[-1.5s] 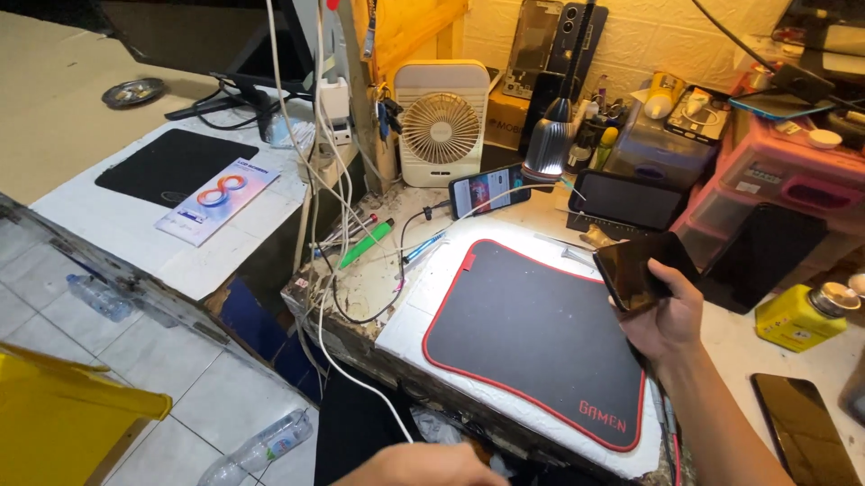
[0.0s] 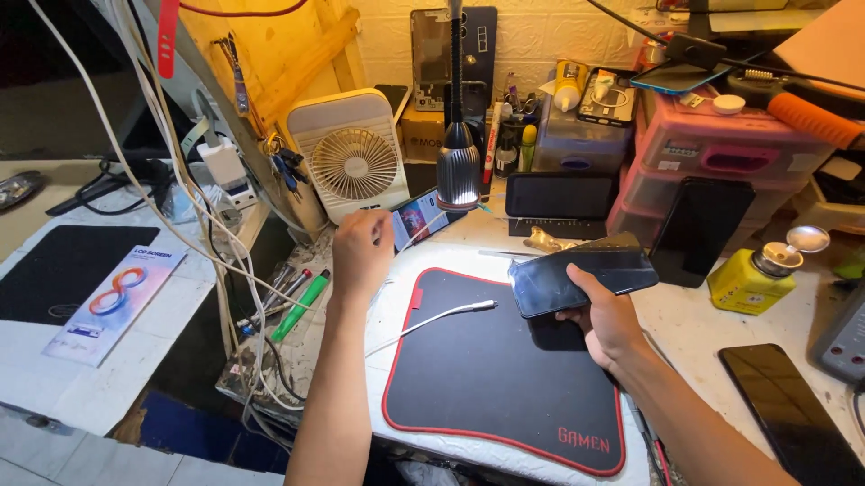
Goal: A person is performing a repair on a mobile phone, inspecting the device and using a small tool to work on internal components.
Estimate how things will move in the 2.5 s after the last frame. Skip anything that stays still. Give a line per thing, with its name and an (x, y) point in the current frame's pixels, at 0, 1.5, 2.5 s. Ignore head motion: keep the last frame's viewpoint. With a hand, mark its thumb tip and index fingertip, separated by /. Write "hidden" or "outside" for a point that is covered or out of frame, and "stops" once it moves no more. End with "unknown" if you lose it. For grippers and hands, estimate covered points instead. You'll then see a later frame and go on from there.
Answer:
thin black charging cable: hidden (370, 242) (321, 293)
left hand: (386, 222)/(391, 223) (378, 238)/(381, 240) (395, 235)/(405, 237)

